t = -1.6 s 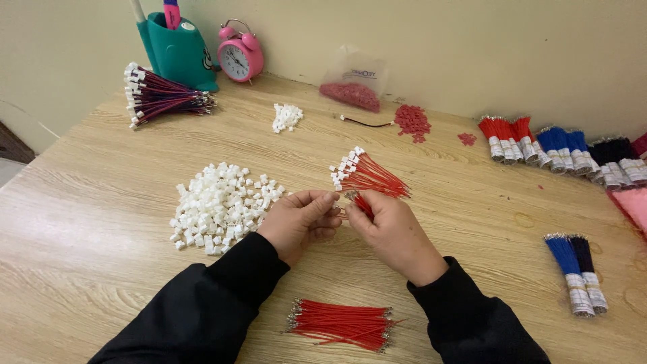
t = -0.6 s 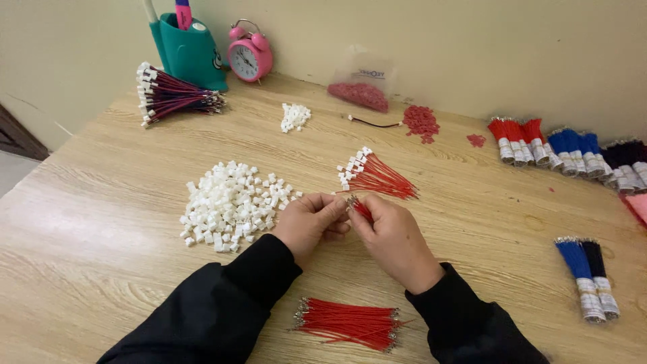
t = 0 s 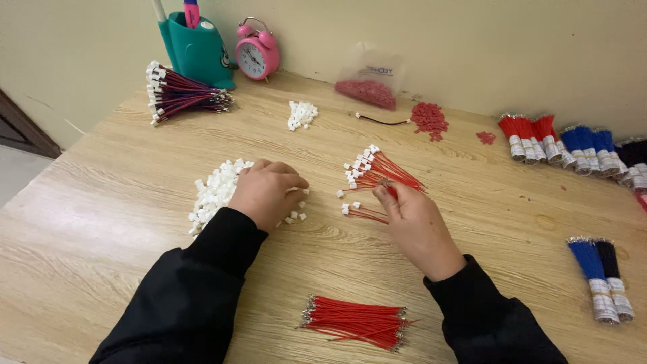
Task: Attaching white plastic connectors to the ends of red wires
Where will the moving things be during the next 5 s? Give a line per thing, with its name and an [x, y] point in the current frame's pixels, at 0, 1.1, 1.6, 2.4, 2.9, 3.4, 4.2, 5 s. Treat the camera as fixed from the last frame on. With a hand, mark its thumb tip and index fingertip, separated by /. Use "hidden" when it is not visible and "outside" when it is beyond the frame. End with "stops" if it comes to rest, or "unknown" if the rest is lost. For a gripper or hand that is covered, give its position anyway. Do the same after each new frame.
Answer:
handful of red wires: [390, 190] [414, 175] [439, 162] [387, 197] [377, 202] [383, 201] [385, 199] [376, 203]
left hand: [302, 195]/[304, 186] [335, 182]/[326, 183] [366, 214]/[362, 216] [329, 181]/[335, 187] [351, 197]/[355, 203] [354, 200]/[356, 201] [348, 198]/[354, 200] [348, 193]/[347, 192]
right hand: [381, 189]/[380, 198] [404, 171]/[394, 180] [426, 154]/[414, 168] [371, 199]/[376, 213] [358, 203]/[360, 212] [369, 204]/[369, 210] [366, 208]/[366, 206] [359, 208]/[366, 210]

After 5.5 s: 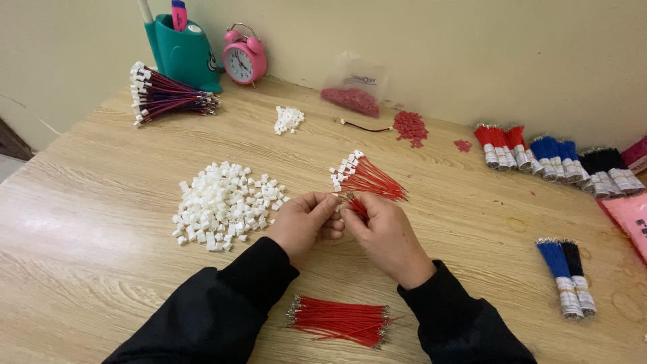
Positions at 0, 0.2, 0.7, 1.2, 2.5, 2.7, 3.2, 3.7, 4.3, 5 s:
handful of red wires: [357, 206] [356, 208] [363, 201] [395, 177] [359, 209] [359, 208] [365, 203] [363, 203] [363, 203] [369, 202]
white plastic connector: [336, 195] [335, 196] [344, 202] [331, 224] hidden hidden hidden hidden hidden hidden
left hand: [337, 199]/[340, 203] [336, 200]/[338, 205] [340, 204]/[342, 200] [325, 195]/[322, 174] [340, 216]/[341, 208] [341, 211]/[341, 208] [319, 202]/[321, 190] [282, 219]/[281, 207] [287, 208]/[283, 202] [333, 199]/[338, 195]
right hand: [343, 210]/[345, 208] [340, 210]/[340, 209] [352, 202]/[352, 209] [383, 178]/[380, 188] [341, 212]/[347, 222] [345, 207]/[348, 219] [346, 208]/[352, 214] [347, 205]/[354, 216] [344, 205]/[352, 216] [352, 206]/[354, 212]

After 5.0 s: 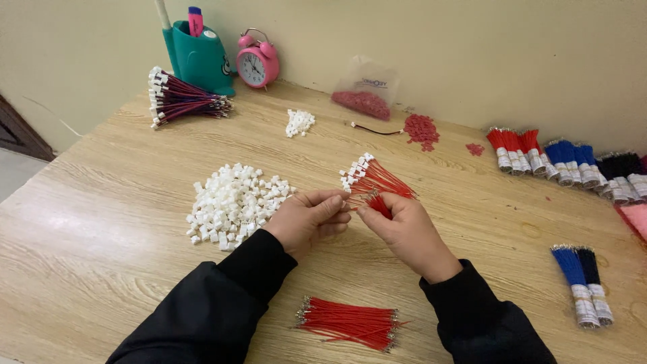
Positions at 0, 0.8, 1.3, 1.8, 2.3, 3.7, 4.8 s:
handful of red wires: [378, 204] [376, 206] [370, 206] [387, 187] [376, 198] [377, 205] [375, 206]
white plastic connector: [344, 200] [348, 205] [351, 205] [340, 216] [340, 216] hidden hidden
left hand: [343, 201]/[347, 197] [344, 206]/[348, 198] [348, 208]/[351, 201] [334, 204]/[341, 192] [293, 231]/[290, 222] [342, 207]/[348, 202] [344, 206]/[352, 201]
right hand: [361, 208]/[363, 214] [360, 212]/[369, 223] [352, 209]/[358, 221] [380, 183]/[373, 201] [368, 201]/[367, 206] [366, 211]/[366, 212] [361, 207]/[366, 221]

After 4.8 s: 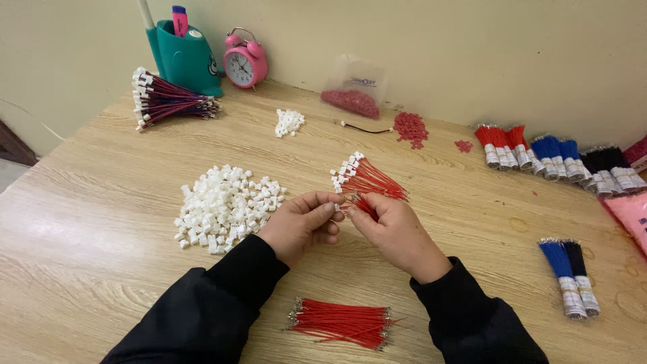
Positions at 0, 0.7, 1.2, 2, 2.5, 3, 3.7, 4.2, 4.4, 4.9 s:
handful of red wires: [363, 205] [361, 210] [374, 197] [362, 200] [359, 202] [369, 201] [368, 203] [367, 202] [366, 204] [363, 205]
white plastic connector: [337, 206] [347, 209] [354, 196] hidden hidden hidden hidden hidden hidden hidden
left hand: [333, 206]/[341, 201] [342, 214]/[346, 207] [277, 186]/[282, 177] [306, 188]/[307, 181] [340, 202]/[344, 200] [331, 200]/[337, 193] [331, 197]/[338, 194] [334, 201]/[338, 195] [335, 202]/[340, 196] [339, 203]/[342, 195]
right hand: [349, 207]/[354, 220] [345, 212]/[355, 224] [367, 198]/[369, 209] [353, 201]/[349, 209] [347, 200]/[344, 210] [353, 206]/[349, 204] [351, 207]/[350, 210] stops

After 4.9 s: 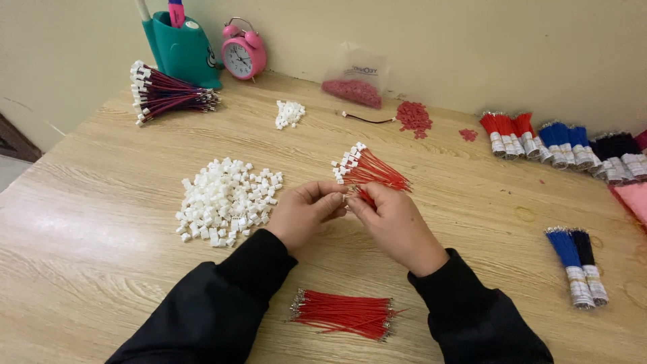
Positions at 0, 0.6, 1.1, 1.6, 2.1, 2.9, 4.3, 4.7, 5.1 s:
handful of red wires: [365, 197] [379, 180] [360, 193] [362, 195] [366, 191] [367, 197] [375, 180] [360, 198] [363, 196]
left hand: [341, 195]/[344, 187] [306, 201]/[303, 194] [335, 198]/[340, 192] [341, 198]/[341, 197] [333, 196]/[335, 185] [337, 199]/[339, 186] [293, 200]/[292, 192] [341, 207]/[342, 195] [340, 203]/[344, 195]
right hand: [354, 200]/[355, 205] [371, 178]/[371, 188] [351, 196]/[349, 205] [352, 199]/[351, 204] [354, 193]/[351, 198] [350, 203]/[355, 207] [367, 181]/[363, 191] [351, 199]/[352, 212] [356, 202]/[357, 205]

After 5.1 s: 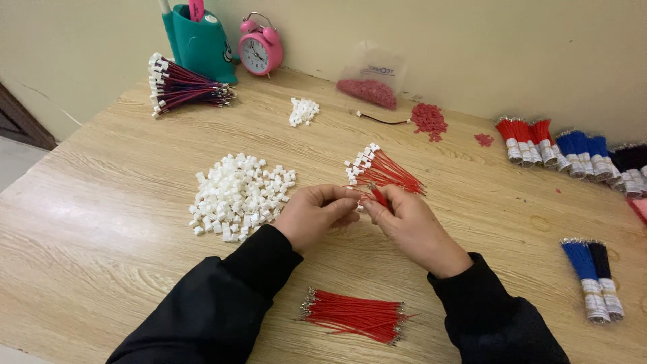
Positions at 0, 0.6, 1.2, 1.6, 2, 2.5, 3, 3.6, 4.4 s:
handful of red wires: [378, 196] [380, 196] [381, 200] [382, 202] [375, 203] [395, 181] [392, 184] [371, 200] [379, 195]
left hand: [354, 203]/[357, 195] [347, 195]/[353, 189] [349, 199]/[353, 193] [352, 200]/[355, 194] [356, 203]/[358, 196] [290, 193]/[291, 184] [292, 194]/[289, 194] [356, 204]/[360, 196] [345, 191]/[353, 191]
right hand: [371, 202]/[371, 206] [369, 199]/[367, 202] [371, 204]/[371, 208] [368, 205]/[372, 212] [362, 207]/[365, 212] [390, 182]/[391, 198] [387, 181]/[384, 188] [360, 205]/[358, 208] [371, 199]/[369, 204]

